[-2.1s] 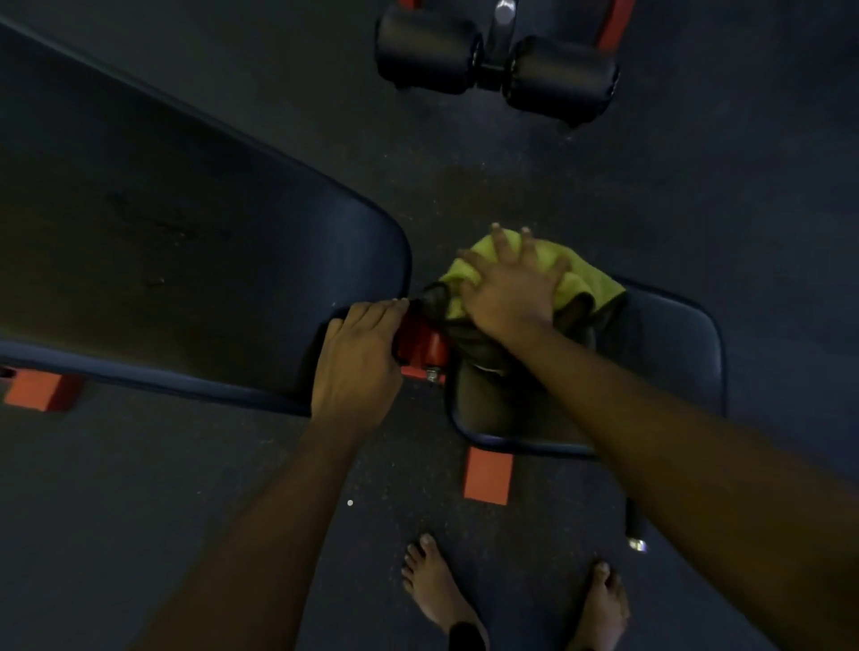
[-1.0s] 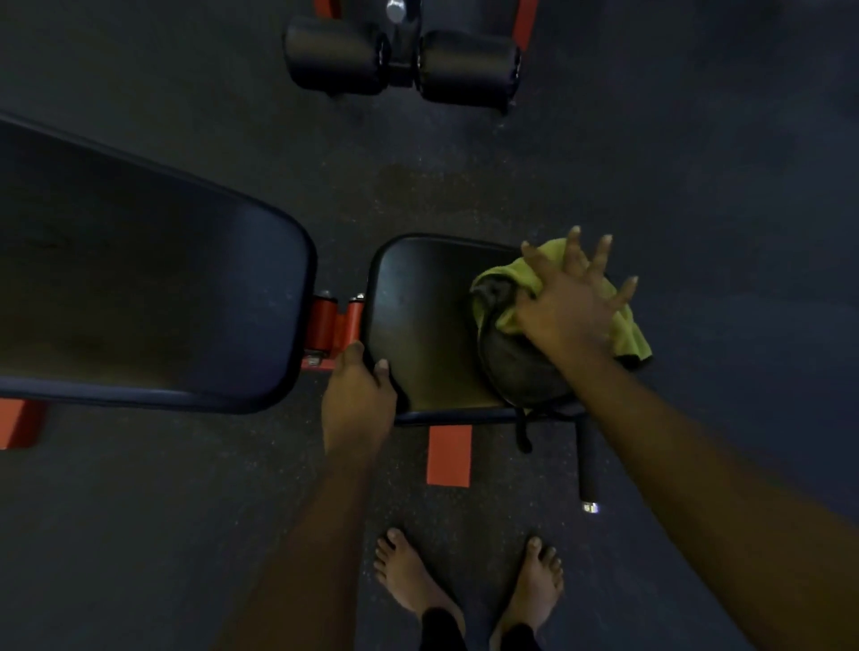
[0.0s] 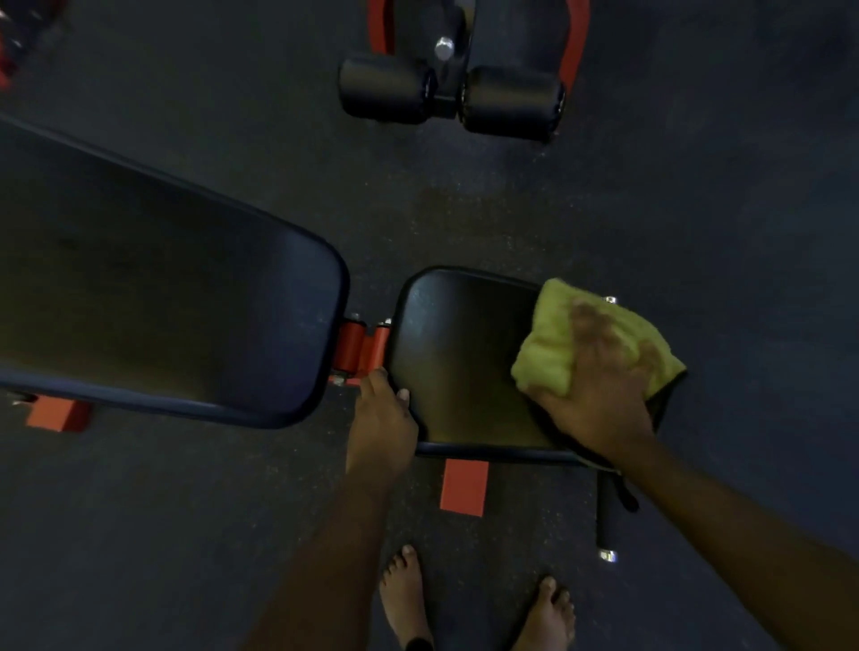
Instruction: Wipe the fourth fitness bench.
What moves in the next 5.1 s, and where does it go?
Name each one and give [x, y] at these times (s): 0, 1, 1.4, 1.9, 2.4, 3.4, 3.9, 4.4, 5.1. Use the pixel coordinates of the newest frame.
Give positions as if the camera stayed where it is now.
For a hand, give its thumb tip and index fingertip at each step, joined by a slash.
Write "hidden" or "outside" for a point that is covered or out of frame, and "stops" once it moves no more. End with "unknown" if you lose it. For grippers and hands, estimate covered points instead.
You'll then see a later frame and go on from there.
yellow-green and gray cleaning cloth: [593, 360] [434, 386] [440, 305] [590, 319] [574, 465] [436, 383] [267, 342] [221, 336] [171, 227]
left hand: [400, 391]/[386, 376] [316, 324]/[319, 295] [316, 339]/[320, 304] [328, 337]/[322, 303] [329, 341]/[326, 306] [283, 320]/[298, 290] outside [25, 294]/outside outside
right hand: [525, 383]/[576, 306] [371, 450]/[366, 398] [370, 341]/[386, 308] [526, 272]/[571, 275] [567, 431]/[637, 440] [353, 360]/[371, 315] [188, 337]/[248, 283] [128, 362]/[163, 299] [78, 221]/[94, 152]

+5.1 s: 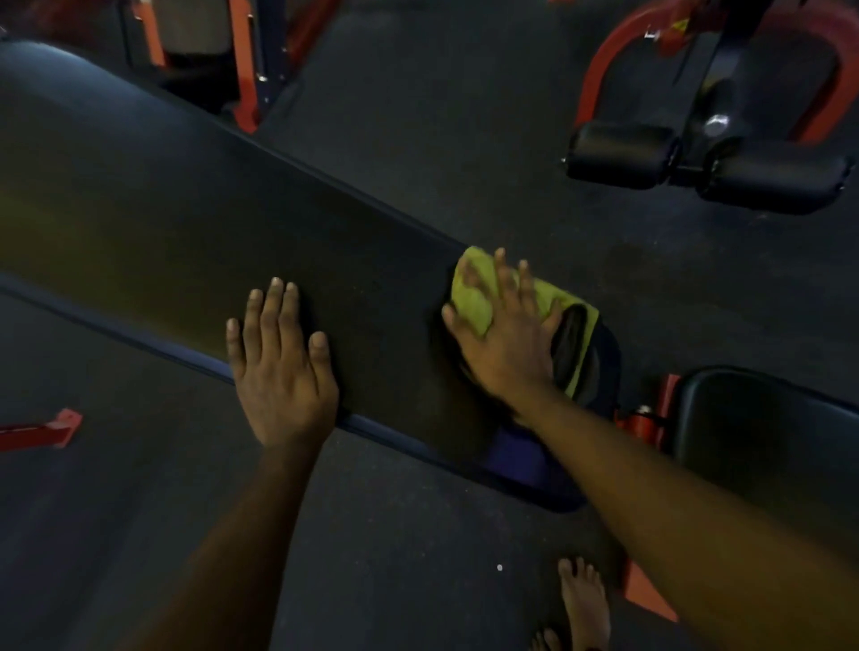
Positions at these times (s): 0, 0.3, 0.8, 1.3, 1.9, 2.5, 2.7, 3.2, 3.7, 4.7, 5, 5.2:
yellow-green and gray cleaning cloth: [523, 322] [482, 346] [579, 434] [486, 305] [484, 343] [320, 344] [457, 337] [343, 296] [177, 280] [93, 143] outside [8, 63]
left hand: [308, 328]/[283, 287] [308, 330]/[281, 288] [314, 331]/[288, 291] [178, 256]/[181, 228] [194, 264]/[195, 230] [187, 261]/[198, 229] [176, 254]/[200, 227] outside outside outside outside outside
right hand: [447, 308]/[473, 252] [398, 358]/[414, 305] [543, 402]/[601, 390] [421, 237]/[459, 218] [424, 284]/[486, 271] [235, 328]/[293, 282] [422, 262]/[480, 264] [275, 263]/[345, 231] [107, 289]/[157, 228] [14, 102]/[88, 70] outside outside

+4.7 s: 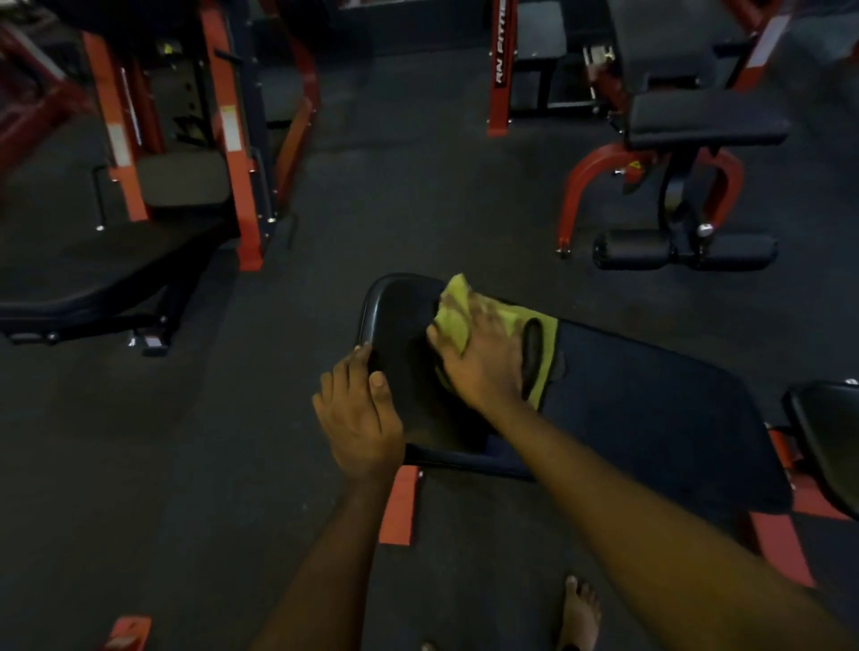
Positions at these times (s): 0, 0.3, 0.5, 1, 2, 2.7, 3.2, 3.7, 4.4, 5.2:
yellow-green and gray cleaning cloth: [497, 344] [477, 371] [414, 301] [425, 315] [462, 317] [709, 378] [773, 497] [730, 379] [626, 339] [461, 287]
left hand: [371, 369]/[373, 346] [318, 404]/[327, 378] [281, 439]/[301, 406] [257, 433]/[287, 402] [350, 328]/[353, 331] [625, 328]/[598, 336] [678, 346]/[642, 351] [667, 341]/[648, 356] [585, 301]/[562, 319] [378, 235]/[371, 262]
right hand: [434, 327]/[458, 292] [413, 373]/[429, 316] [339, 305]/[367, 270] [346, 306]/[369, 269] [393, 312]/[413, 281] [670, 346]/[679, 343] [781, 447]/[779, 469] [701, 347]/[701, 367] [585, 316]/[597, 340] [399, 259]/[433, 285]

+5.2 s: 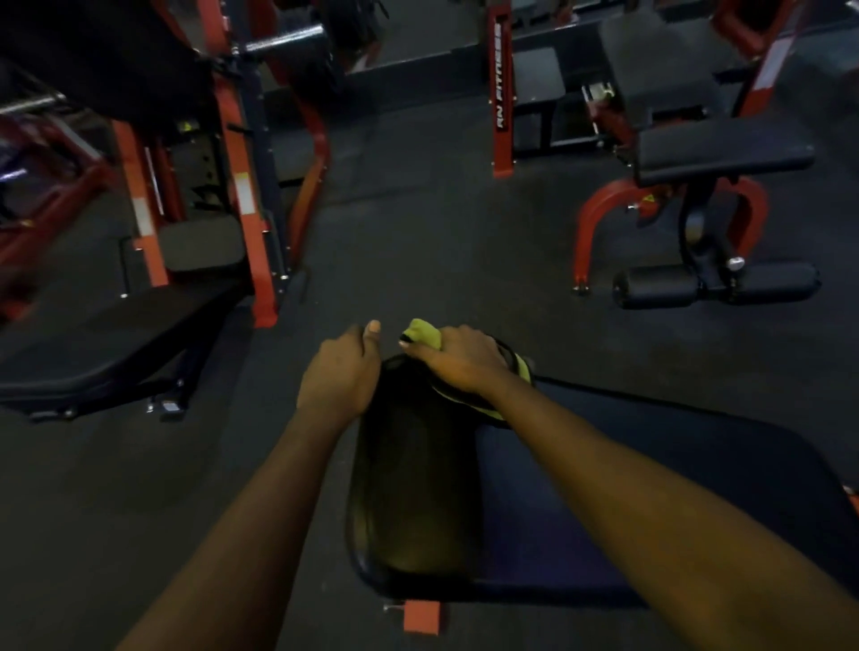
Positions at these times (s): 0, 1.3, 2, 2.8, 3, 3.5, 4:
yellow-green and gray cleaning cloth: [470, 366] [557, 583] [691, 583] [825, 603] [855, 599] [807, 488] [646, 441]
left hand: [373, 321]/[369, 346] [346, 489]/[362, 470] [569, 437]/[553, 420] [707, 427]/[666, 410] [721, 411]/[675, 412] [690, 395]/[663, 404] [560, 366]/[540, 371]
right hand: [399, 342]/[440, 364] [469, 566]/[512, 524] [687, 520]/[728, 535] [841, 559]/outside outside [734, 486]/[738, 438] [576, 439]/[581, 396]

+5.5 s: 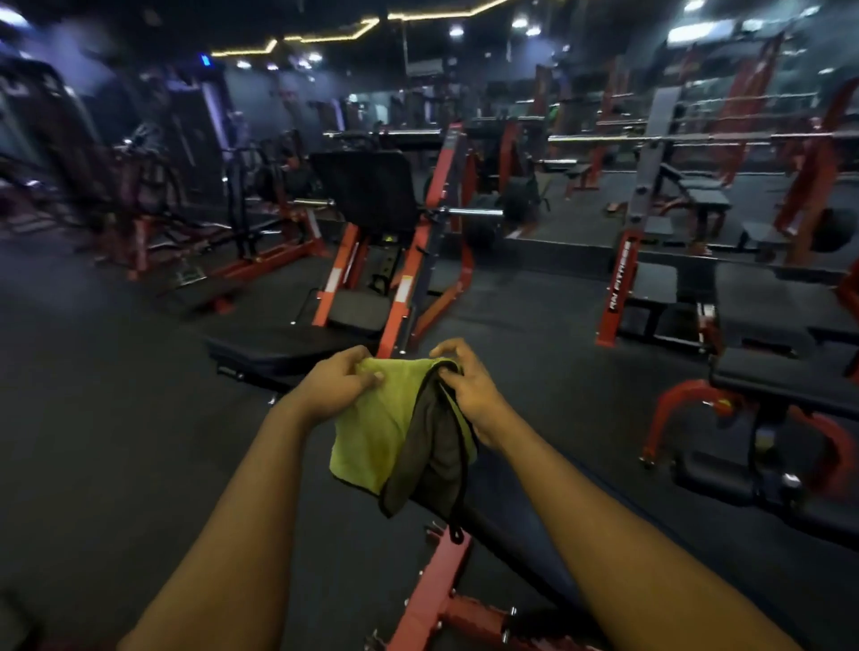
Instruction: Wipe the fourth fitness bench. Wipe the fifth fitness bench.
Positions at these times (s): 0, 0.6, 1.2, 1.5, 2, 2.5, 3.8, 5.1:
yellow-green and gray cleaning cloth: [401, 431] [206, 478] outside outside outside outside outside outside
left hand: [380, 376]/[375, 372] [144, 435]/[135, 445] outside outside outside outside outside outside
right hand: [443, 376]/[433, 360] [286, 433]/[258, 427] outside outside outside outside outside outside

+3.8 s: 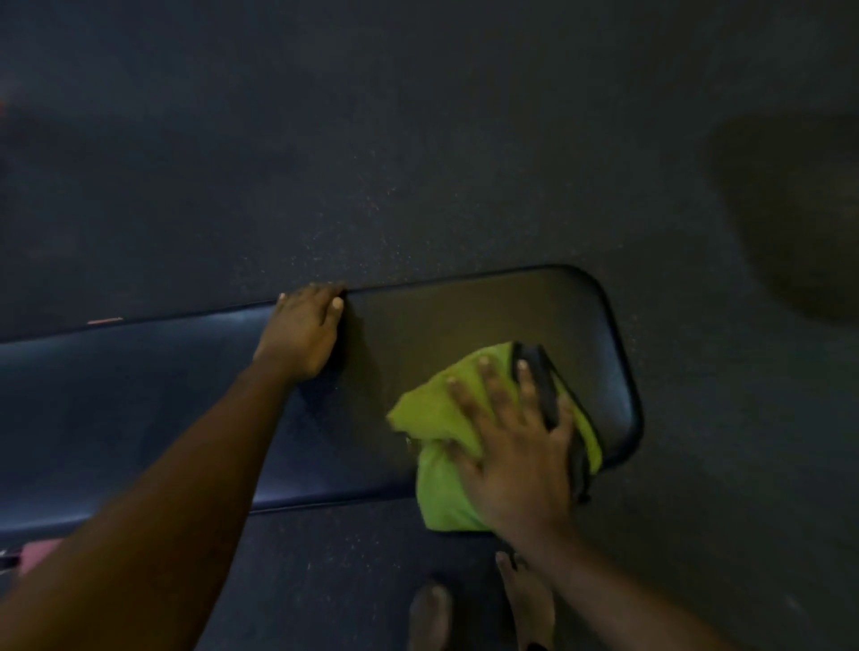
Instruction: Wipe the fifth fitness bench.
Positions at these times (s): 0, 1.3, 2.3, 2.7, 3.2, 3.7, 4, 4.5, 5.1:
yellow-green and gray cleaning cloth: [494, 435] [382, 458] [319, 366] [327, 400] [203, 469] [131, 443] [213, 399] [95, 482] [23, 493]
left hand: [336, 300]/[337, 286] [240, 302]/[248, 299] [198, 298]/[218, 300] [175, 308]/[193, 314] [91, 318]/[117, 326] [65, 328]/[97, 324] [48, 332]/[76, 322] outside/[9, 335] outside
right hand: [450, 440]/[459, 380] [353, 444]/[372, 390] [272, 349]/[299, 305] [292, 370]/[328, 330] [175, 456]/[197, 400] [89, 430]/[117, 377] [179, 361]/[224, 328] [66, 475]/[94, 418] outside/[28, 432]

